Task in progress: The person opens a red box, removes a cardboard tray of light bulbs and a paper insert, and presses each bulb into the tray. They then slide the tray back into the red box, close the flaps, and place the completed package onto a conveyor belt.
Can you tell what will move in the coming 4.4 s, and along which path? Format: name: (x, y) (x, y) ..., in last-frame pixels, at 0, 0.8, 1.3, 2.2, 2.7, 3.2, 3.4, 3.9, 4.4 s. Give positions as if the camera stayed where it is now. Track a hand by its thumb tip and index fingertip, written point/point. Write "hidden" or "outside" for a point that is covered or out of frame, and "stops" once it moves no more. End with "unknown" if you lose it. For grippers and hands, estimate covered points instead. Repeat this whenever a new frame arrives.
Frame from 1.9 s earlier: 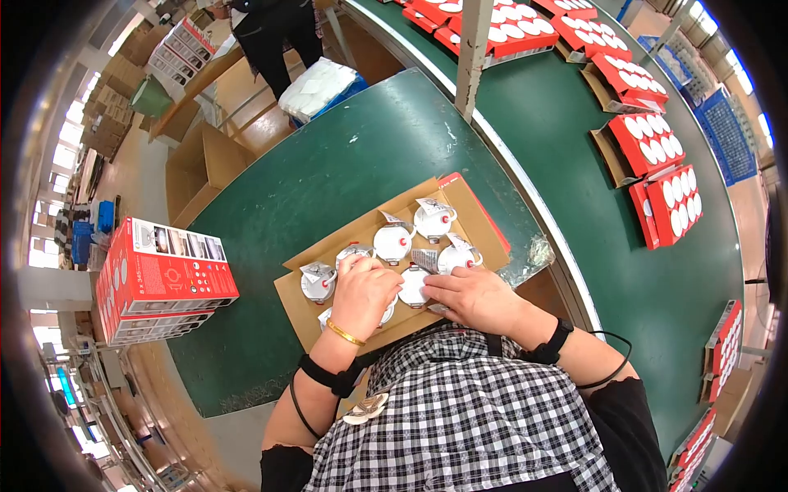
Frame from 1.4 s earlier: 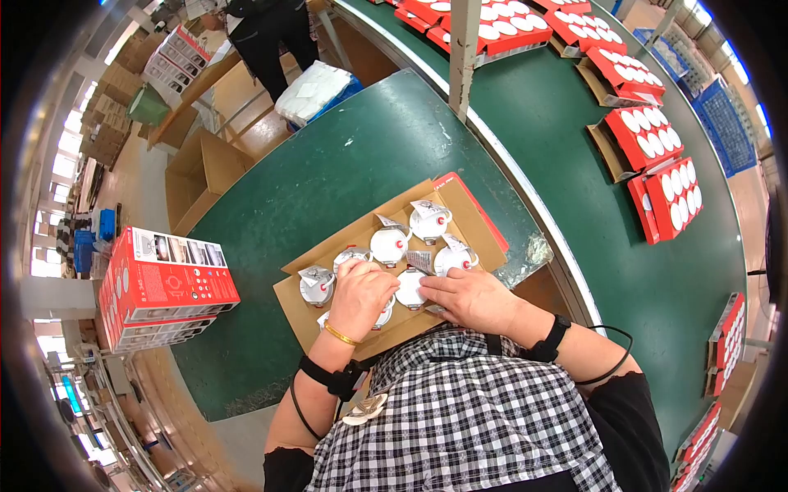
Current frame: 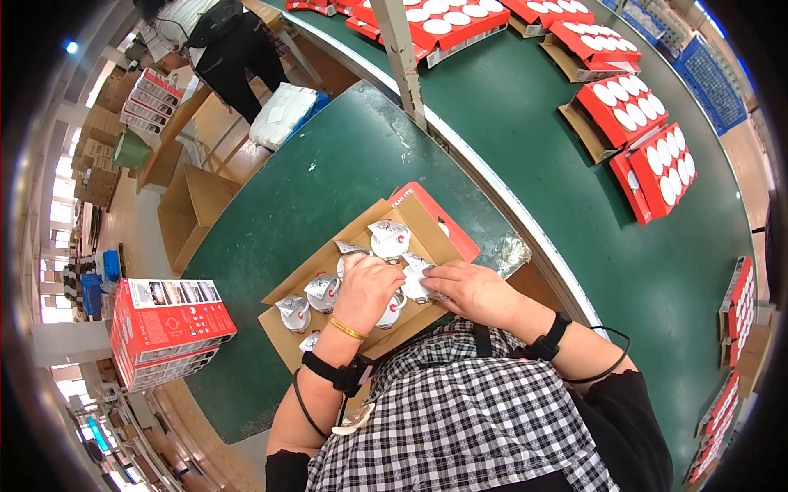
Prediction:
red cardboard tray of eight white bulbs: (363, 280) (353, 285) (356, 279) (344, 290) (350, 298) (348, 302) (344, 304) (339, 308) (307, 300)
left hand: (402, 283)/(400, 281) (365, 240)/(362, 236) (370, 247)/(369, 243) (324, 265)/(323, 255) (292, 385)/(270, 360) (325, 382)/(285, 352) (333, 386)/(289, 349) (324, 378)/(281, 351) (252, 343)/(255, 344)
right hand: (441, 302)/(428, 283) (415, 269)/(394, 252) (417, 254)/(402, 236) (427, 235)/(413, 216) (465, 251)/(456, 234) (457, 260)/(441, 231) (452, 277)/(429, 234) (450, 288)/(417, 246) (367, 230)/(403, 228)

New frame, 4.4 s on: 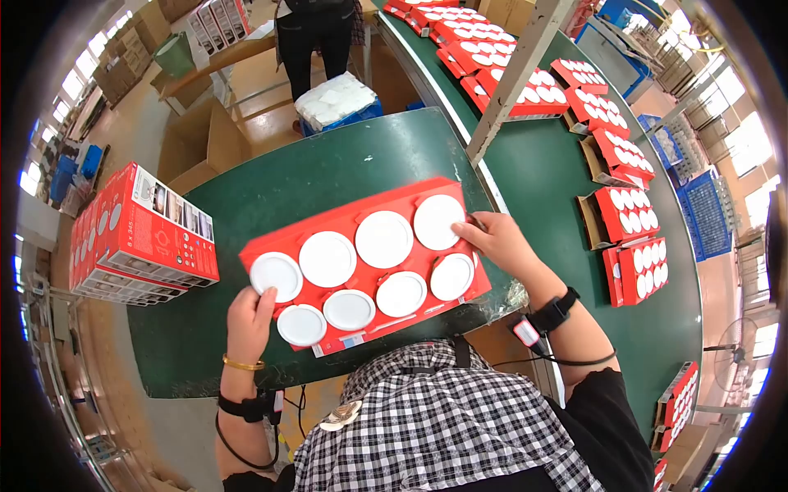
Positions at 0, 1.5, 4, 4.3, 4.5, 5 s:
red cardboard tray of eight white bulbs: (366, 268) (606, 351) hidden hidden hidden hidden
closed red Xanlite bulb box: (165, 229) hidden hidden (179, 207) (232, 203) (347, 214)
small metal blade: hidden hidden hidden hidden (352, 285) (392, 236)
left hand: (270, 293)/(268, 296) (565, 316)/(557, 319) unknown
right hand: (453, 227)/(470, 239) (621, 378)/(607, 378) unknown

